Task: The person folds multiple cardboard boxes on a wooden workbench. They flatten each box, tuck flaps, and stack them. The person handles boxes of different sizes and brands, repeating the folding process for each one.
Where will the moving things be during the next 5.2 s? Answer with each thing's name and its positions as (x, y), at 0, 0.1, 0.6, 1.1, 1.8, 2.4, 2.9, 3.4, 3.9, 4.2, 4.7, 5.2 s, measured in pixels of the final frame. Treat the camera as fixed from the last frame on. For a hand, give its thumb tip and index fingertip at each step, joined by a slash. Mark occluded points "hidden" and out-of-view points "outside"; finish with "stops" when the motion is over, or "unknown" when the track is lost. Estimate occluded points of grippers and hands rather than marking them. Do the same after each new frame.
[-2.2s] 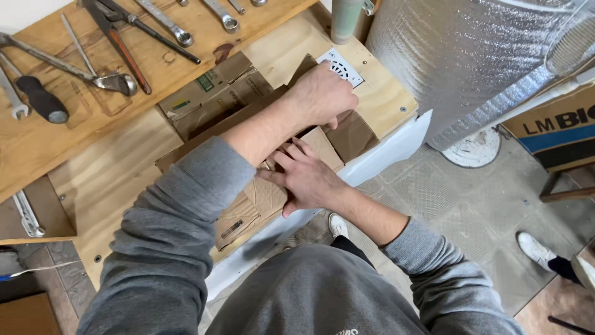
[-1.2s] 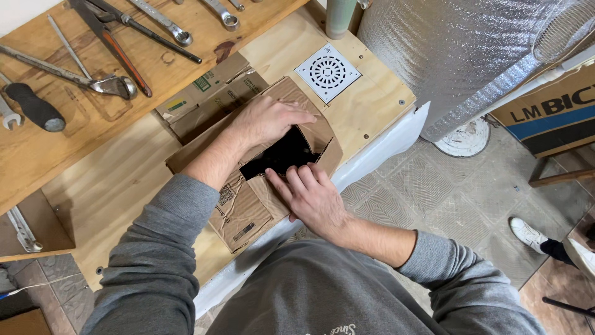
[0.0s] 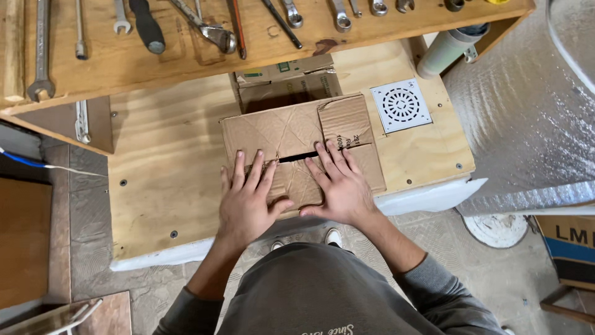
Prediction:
large creased brown cardboard box with black print: (299, 156) (301, 156) (293, 162) (181, 205) (112, 214) (110, 204) stops
small CadaDía mayonnaise cardboard box with green print: (286, 86) (286, 86) (286, 86) (286, 86) (286, 86) (286, 86) (286, 86) (297, 116) (282, 118) (291, 113) (314, 150) (309, 159)
left hand: (294, 202)/(277, 163) (292, 207)/(270, 167) (250, 200)/(222, 190) (173, 274)/(144, 280) (169, 254)/(133, 258) (164, 245)/(127, 250) (268, 203)/(257, 188) (334, 179)/(324, 161) (331, 153)/(308, 134) (296, 175)/(297, 155) (261, 211)/(282, 197) (284, 225)/(277, 202)
right hand: (300, 216)/(306, 161) (302, 219)/(306, 164) (351, 187)/(369, 158) (248, 183)/(254, 142) (141, 178)/(118, 151) (151, 176)/(136, 147) (279, 175)/(274, 156) (355, 159)/(367, 147) (317, 183)/(320, 172) (331, 181)/(330, 170) (353, 201)/(354, 158) (355, 179)/(355, 168)

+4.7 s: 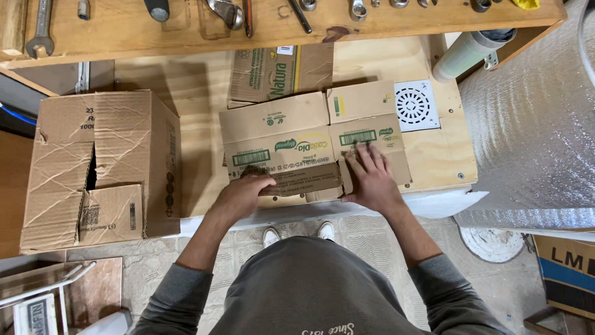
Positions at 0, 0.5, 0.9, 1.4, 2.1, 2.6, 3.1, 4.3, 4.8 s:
small CadaDía mayonnaise cardboard box with green print: (311, 141) (307, 151) (307, 149) (304, 156) (308, 157) (317, 148) (311, 154) (317, 163) (317, 163)
left hand: (250, 195)/(273, 185) (272, 213)/(268, 189) (273, 202)/(269, 188) (277, 159)/(284, 150) (291, 162)/(283, 144) (288, 144)/(279, 138) (296, 127)/(288, 123) (307, 127)/(298, 121) (307, 131)/(298, 116)
right hand: (344, 197)/(350, 154) (349, 175)/(351, 164) (334, 155)/(348, 134) (330, 183)/(343, 140) (333, 163)/(341, 151) (305, 178)/(323, 165) (296, 193)/(305, 191) (292, 158)/(293, 155) (292, 158)/(291, 148)

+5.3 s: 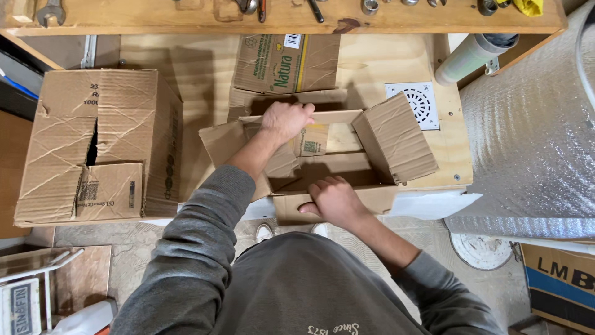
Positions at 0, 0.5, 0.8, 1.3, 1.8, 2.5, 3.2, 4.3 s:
small CadaDía mayonnaise cardboard box with green print: (318, 156) (311, 161) (307, 161) (299, 164) (301, 156) (296, 151) (306, 152) (308, 147)
left hand: (311, 122)/(306, 113) (319, 124)/(312, 110) (311, 116)/(317, 107) (242, 178)/(251, 171) (273, 207)/(248, 180) (243, 187)/(207, 185) (267, 197)/(277, 191) (289, 201)/(277, 178)
right hand: (300, 211)/(314, 194) (301, 185)/(307, 176) (339, 134)/(344, 102) (348, 117)/(345, 107) (359, 111)/(346, 107) (360, 110)/(346, 108) (360, 112)/(347, 109) (365, 105)/(351, 104)

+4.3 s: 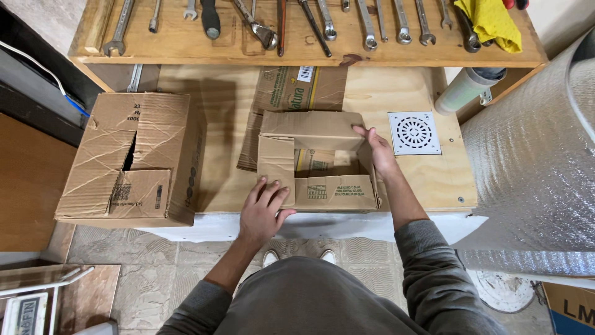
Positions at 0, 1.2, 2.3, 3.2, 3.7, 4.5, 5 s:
small CadaDía mayonnaise cardboard box with green print: (318, 163) (324, 171) (327, 177) (326, 177) (322, 171) (323, 171) (326, 144)
left hand: (299, 210)/(288, 188) (304, 210)/(295, 188) (384, 182)/(395, 170) (357, 172)/(375, 185) (332, 163)/(350, 157) (285, 171)/(259, 157) (273, 196)/(252, 170)
right hand: (370, 128)/(357, 128) (309, 213)/(315, 179) (313, 214)/(328, 180) (311, 218)/(334, 177) (311, 204)/(328, 166) (354, 166)/(379, 149) (362, 195)/(384, 167)

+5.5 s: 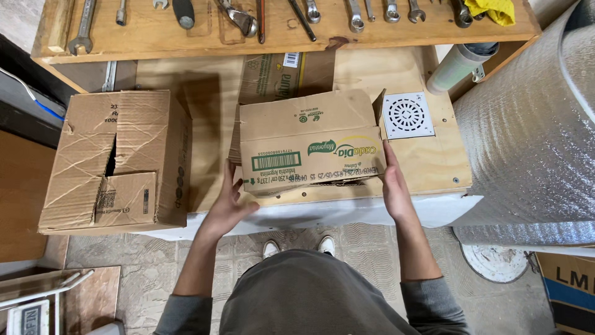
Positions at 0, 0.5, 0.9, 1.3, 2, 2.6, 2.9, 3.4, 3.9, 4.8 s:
small CadaDía mayonnaise cardboard box with green print: (311, 144) (320, 142) (316, 150) (308, 151) (304, 143) (299, 143) (300, 144) (295, 141) (305, 138) (309, 150)
left hand: (263, 205)/(228, 164) (252, 185)/(235, 159) (249, 199)/(240, 173) (280, 159)/(287, 155) (293, 192)/(277, 171) (262, 177)/(230, 161) (247, 176)/(200, 178) (243, 172)/(191, 170) (257, 177)/(261, 167) (279, 186)/(276, 169)
right hand: (395, 167)/(387, 147) (369, 177)/(389, 144) (357, 188)/(365, 167) (354, 141)/(352, 127) (343, 109)/(344, 103) (342, 105)/(349, 101) (347, 110)/(355, 106) (300, 107)/(304, 100) (298, 101)/(315, 101) (300, 159)/(301, 130)

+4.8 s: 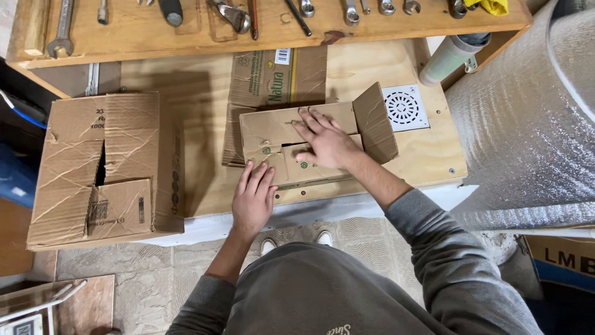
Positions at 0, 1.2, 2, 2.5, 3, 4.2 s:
small CadaDía mayonnaise cardboard box with green print: (307, 147) (302, 149) (309, 147) (306, 147) (306, 147) (163, 176)
left hand: (279, 185)/(275, 168) (357, 133)/(351, 135) (344, 127)/(354, 131) (295, 135)/(298, 122) (254, 167)/(244, 160) (151, 289)/(78, 262)
right hand: (298, 157)/(297, 127) (303, 190)/(309, 152) (303, 200)/(315, 156) (301, 183)/(308, 142) (341, 144)/(364, 122) (273, 144)/(268, 122)

